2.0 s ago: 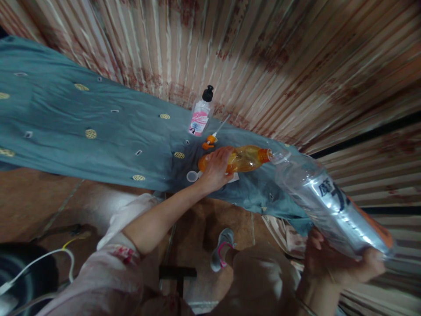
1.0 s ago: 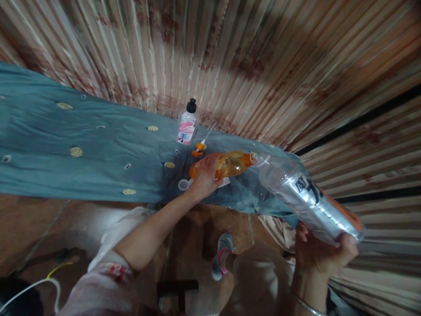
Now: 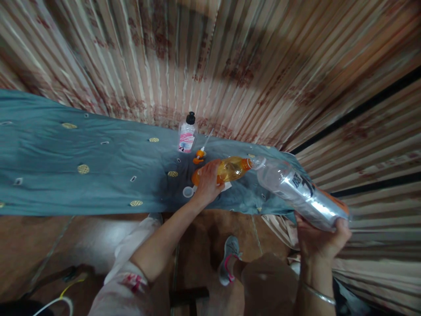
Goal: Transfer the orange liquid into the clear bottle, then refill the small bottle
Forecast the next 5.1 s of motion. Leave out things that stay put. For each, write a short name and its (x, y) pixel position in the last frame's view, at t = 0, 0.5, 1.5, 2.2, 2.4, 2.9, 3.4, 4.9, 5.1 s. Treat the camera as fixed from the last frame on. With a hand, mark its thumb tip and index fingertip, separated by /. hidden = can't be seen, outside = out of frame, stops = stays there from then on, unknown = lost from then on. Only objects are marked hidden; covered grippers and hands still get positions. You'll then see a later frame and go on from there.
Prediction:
large clear bottle with silver label: (301, 191) (293, 182) (295, 184) (298, 185) stops
right hand: (339, 217)/(330, 200) (330, 201)/(320, 185) (334, 203)/(323, 186) (338, 205)/(329, 190) (339, 206)/(330, 191) (337, 205)/(326, 188) (337, 208)/(329, 189) stops

